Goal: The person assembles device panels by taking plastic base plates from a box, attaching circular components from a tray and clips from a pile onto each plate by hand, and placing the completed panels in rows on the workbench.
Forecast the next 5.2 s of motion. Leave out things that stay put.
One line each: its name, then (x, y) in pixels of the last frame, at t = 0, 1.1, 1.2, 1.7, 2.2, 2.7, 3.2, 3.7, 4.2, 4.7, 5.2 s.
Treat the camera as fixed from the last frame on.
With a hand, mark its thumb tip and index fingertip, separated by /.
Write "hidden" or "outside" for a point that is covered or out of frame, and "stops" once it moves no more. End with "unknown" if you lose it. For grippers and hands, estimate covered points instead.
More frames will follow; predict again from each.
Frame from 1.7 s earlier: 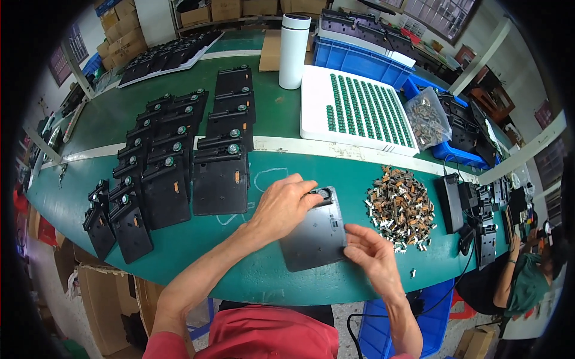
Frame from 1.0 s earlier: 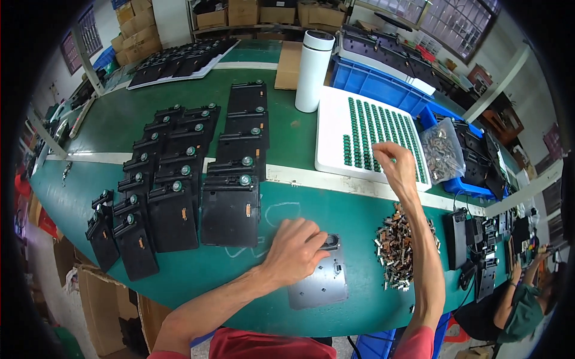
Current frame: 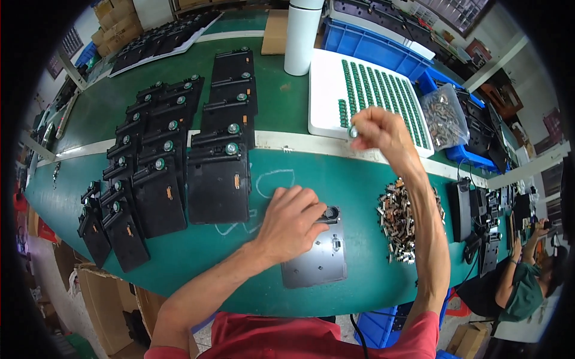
round green component: (353, 132) (333, 215) stops
right hand: (358, 121)/(352, 125) (339, 222)/(341, 208) (340, 220)/(340, 203) (338, 224)/(339, 216) (338, 223)/(336, 208) (339, 221)/(333, 206) (338, 220)/(336, 208) stops

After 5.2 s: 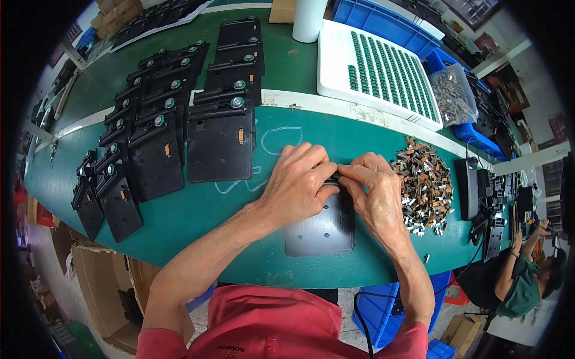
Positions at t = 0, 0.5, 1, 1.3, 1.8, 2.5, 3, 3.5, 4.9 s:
black plastic base plate: (320, 221) (319, 216) (341, 214) (347, 219) (323, 218) hidden hidden hidden hidden
small orange metal clip: hidden hidden hidden hidden (363, 211) (355, 213) (354, 213) (354, 213) (347, 207)
left hand: (331, 192)/(334, 174) (332, 189)/(333, 171) (349, 187)/(341, 176) (355, 188)/(351, 179) (334, 191)/(337, 172) unknown
right hand: (346, 183)/(342, 172) (400, 176)/(399, 165) (391, 172)/(393, 164) (388, 197)/(387, 179) (363, 216)/(362, 200) (354, 220)/(355, 206) (353, 221)/(355, 209) (357, 219)/(353, 203) (352, 213)/(350, 202)

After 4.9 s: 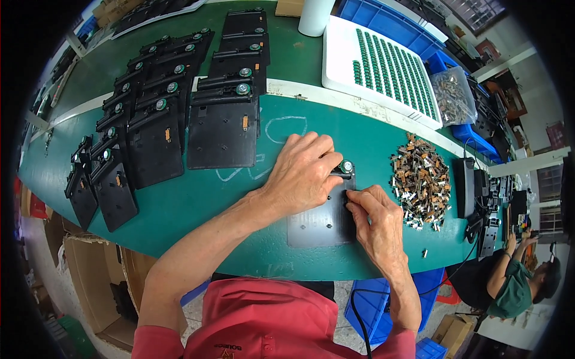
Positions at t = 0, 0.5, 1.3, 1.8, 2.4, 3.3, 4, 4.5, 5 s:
black plastic base plate: hidden (323, 211) (323, 212) (320, 206) (297, 202) (69, 119) (82, 122) stops
round green component: hidden (347, 167) (348, 167) (346, 163) (325, 147) (72, 95) (85, 101) stops
small orange metal clip: (349, 199) (350, 199) (350, 202) (347, 198) (330, 192) (73, 105) (87, 111) stops
right hand: (353, 206)/(352, 195) (353, 208)/(352, 196) (354, 209)/(354, 200) (359, 210)/(362, 195) (373, 202)/(373, 195) (386, 218)/(387, 210) (389, 215)/(391, 208) (383, 205)/(386, 198) (386, 204)/(390, 196)

